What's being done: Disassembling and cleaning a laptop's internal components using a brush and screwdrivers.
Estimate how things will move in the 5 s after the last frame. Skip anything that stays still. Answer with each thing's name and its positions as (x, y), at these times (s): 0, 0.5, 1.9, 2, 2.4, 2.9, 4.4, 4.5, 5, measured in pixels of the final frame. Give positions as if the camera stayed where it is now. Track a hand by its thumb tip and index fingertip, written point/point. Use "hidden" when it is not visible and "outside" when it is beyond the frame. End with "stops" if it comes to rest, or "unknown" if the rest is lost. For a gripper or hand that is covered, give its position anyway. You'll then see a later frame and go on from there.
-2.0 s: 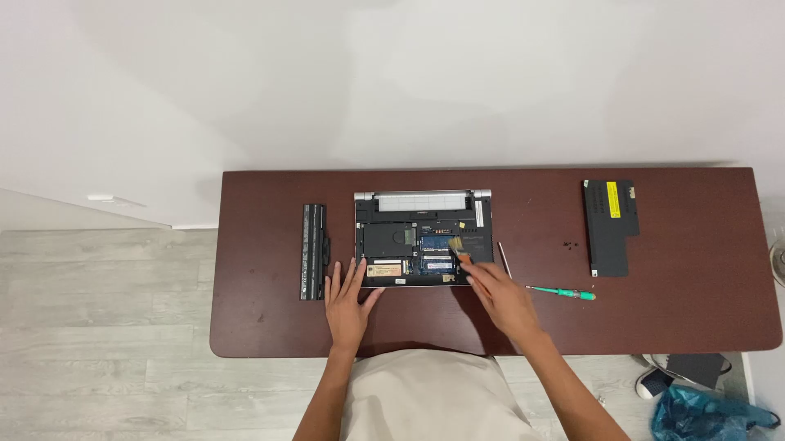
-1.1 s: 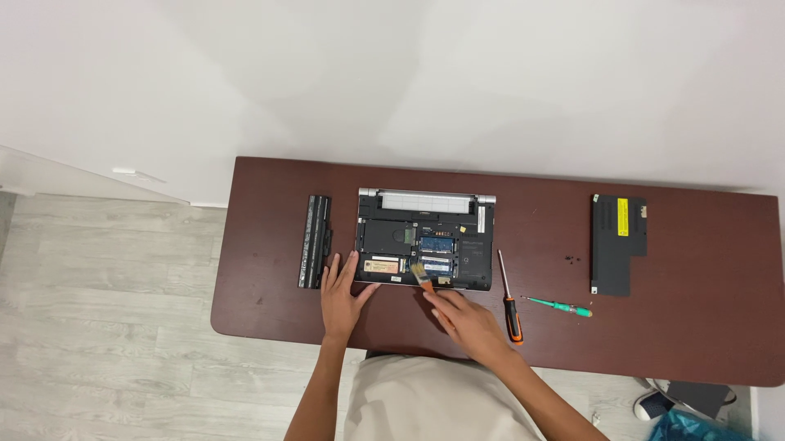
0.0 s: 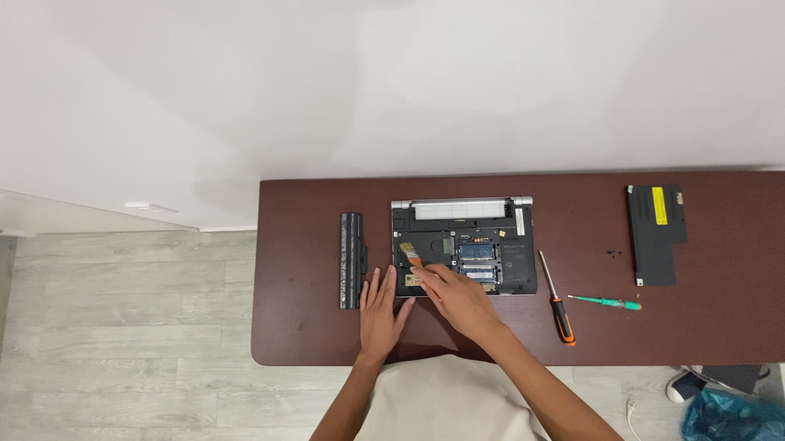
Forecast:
small paintbrush with orange handle: (416, 262) (476, 279) (570, 238) stops
screwdriver with orange and black handle: (556, 300) (556, 300) (556, 300) (556, 299) (560, 296) (458, 257) (415, 258) (409, 259) (388, 261)
right hand: (425, 287)/(412, 273) (490, 290)/(480, 279) (561, 288)/(574, 284) (557, 311)/(571, 309) (566, 320)/(567, 314) (479, 260)/(478, 244) (424, 260)/(425, 251) (413, 263)/(414, 253) (388, 266)/(401, 260)

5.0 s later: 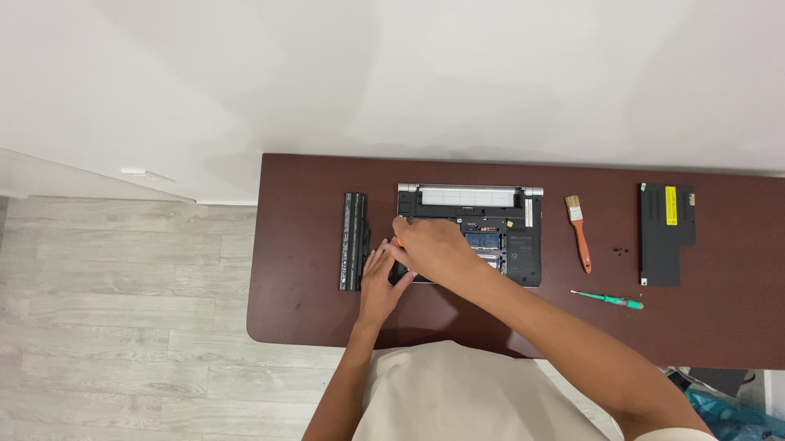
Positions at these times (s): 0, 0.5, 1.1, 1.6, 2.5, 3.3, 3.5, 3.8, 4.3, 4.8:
right hand: (393, 249)/(407, 244) (404, 252)/(406, 246) (403, 247)/(407, 241) (404, 246)/(405, 238) (415, 255)/(400, 245) (411, 242)/(418, 235) (417, 258)/(407, 247) (403, 242)/(426, 245) (400, 251)/(421, 248) (416, 253)/(430, 243)

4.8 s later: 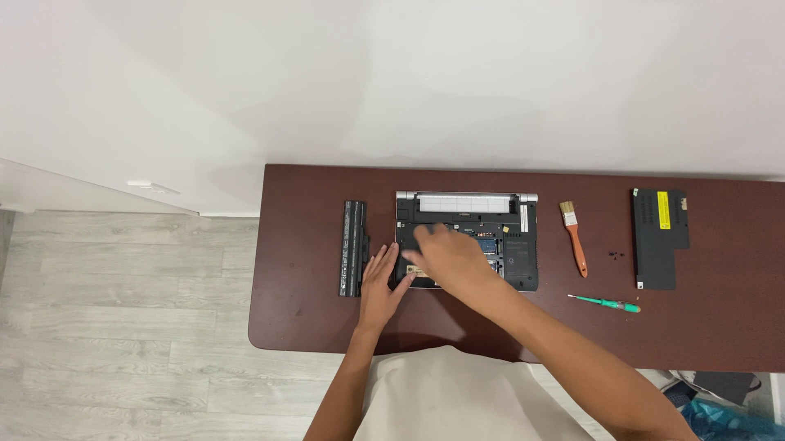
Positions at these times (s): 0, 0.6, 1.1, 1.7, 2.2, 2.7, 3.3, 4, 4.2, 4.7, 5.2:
screwdriver with orange and black handle: hidden (419, 258) (424, 256) (437, 253) (433, 252) (436, 252) (477, 273) (504, 290) (642, 274) (656, 274) (707, 299)
left hand: (414, 276)/(397, 244) (414, 277)/(398, 244) (412, 274)/(398, 243) (405, 260)/(404, 242) (404, 259)/(403, 242) (404, 256)/(403, 246) (428, 275)/(434, 273) (485, 292)/(489, 281) (451, 279)/(460, 273) (429, 276)/(437, 271) (432, 277)/(436, 273)
right hand: (413, 258)/(427, 248) (417, 268)/(422, 258) (419, 260)/(425, 256) (438, 264)/(440, 253) (432, 260)/(435, 250) (437, 262)/(440, 251) (474, 278)/(476, 278) (506, 296)/(505, 291) (635, 266)/(637, 283) (654, 266)/(647, 266) (753, 272)/(719, 274)

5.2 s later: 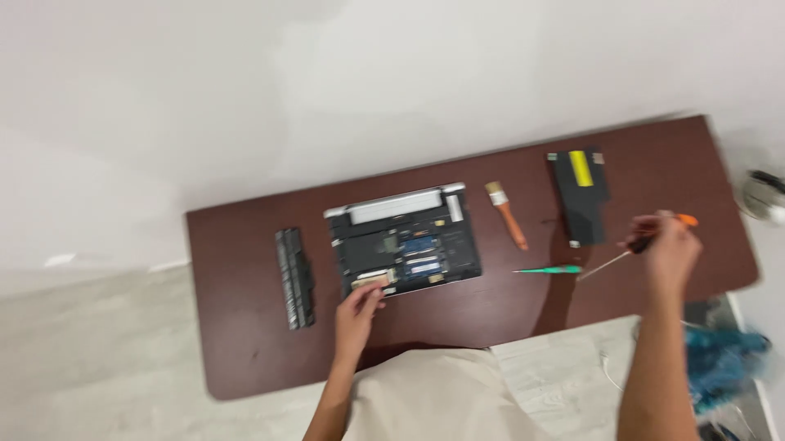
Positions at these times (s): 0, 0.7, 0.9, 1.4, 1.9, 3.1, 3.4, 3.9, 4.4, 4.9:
screwdriver with orange and black handle: (632, 249) (441, 251) (434, 248) (428, 251) (410, 256) hidden hidden hidden hidden (415, 261)
left hand: (378, 291)/(382, 286) (389, 266)/(400, 257) (388, 269)/(400, 260) (389, 269)/(400, 261) (387, 269)/(398, 259) (394, 268)/(393, 267) (405, 261)/(399, 263) (370, 270)/(362, 246) (369, 278)/(356, 251) (367, 277)/(355, 250)
right hand: (662, 215)/(636, 223) (442, 247)/(443, 242) (434, 245)/(435, 240) (425, 250)/(427, 244) (408, 255)/(422, 253) (387, 279)/(390, 263) (397, 256)/(413, 254) (401, 252)/(421, 246) (396, 258)/(423, 252) (412, 274)/(412, 248)

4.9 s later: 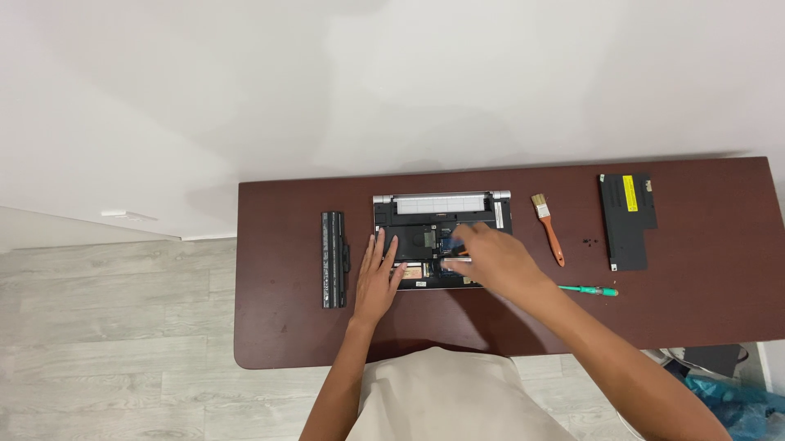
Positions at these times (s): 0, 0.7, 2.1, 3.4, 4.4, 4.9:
left hand: (404, 266)/(397, 238) (405, 266)/(397, 237) (405, 266)/(397, 238) (419, 265)/(407, 238) (418, 264)/(407, 239) (431, 264)/(430, 248)
right hand: (456, 265)/(458, 241) (465, 253)/(462, 252) (469, 259)/(459, 247) (484, 261)/(479, 249) stops

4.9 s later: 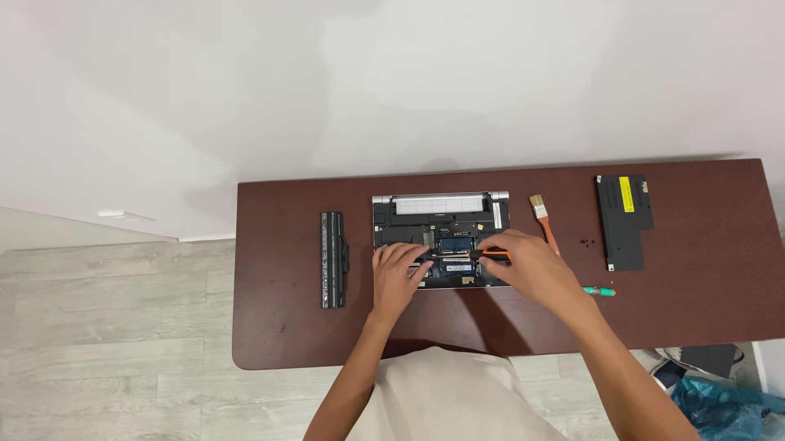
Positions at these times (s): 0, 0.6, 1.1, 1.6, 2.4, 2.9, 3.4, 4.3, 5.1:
screwdriver with orange and black handle: (473, 254) (474, 281) (481, 302) (553, 270) (662, 266) (667, 283) stops
left hand: (430, 265)/(429, 249) (439, 278)/(449, 277) (469, 302)/(480, 301) (475, 295)/(481, 281) (400, 279)/(408, 274) (407, 268)/(408, 261) (419, 240)/(412, 242) stops
right hand: (486, 261)/(482, 248) (487, 303)/(479, 276) (472, 313)/(472, 302) (538, 277)/(540, 278) (657, 270)/(657, 262) (654, 286)/(669, 285) (666, 293)/(680, 283) (568, 266)/(566, 253) (517, 273)/(519, 254)

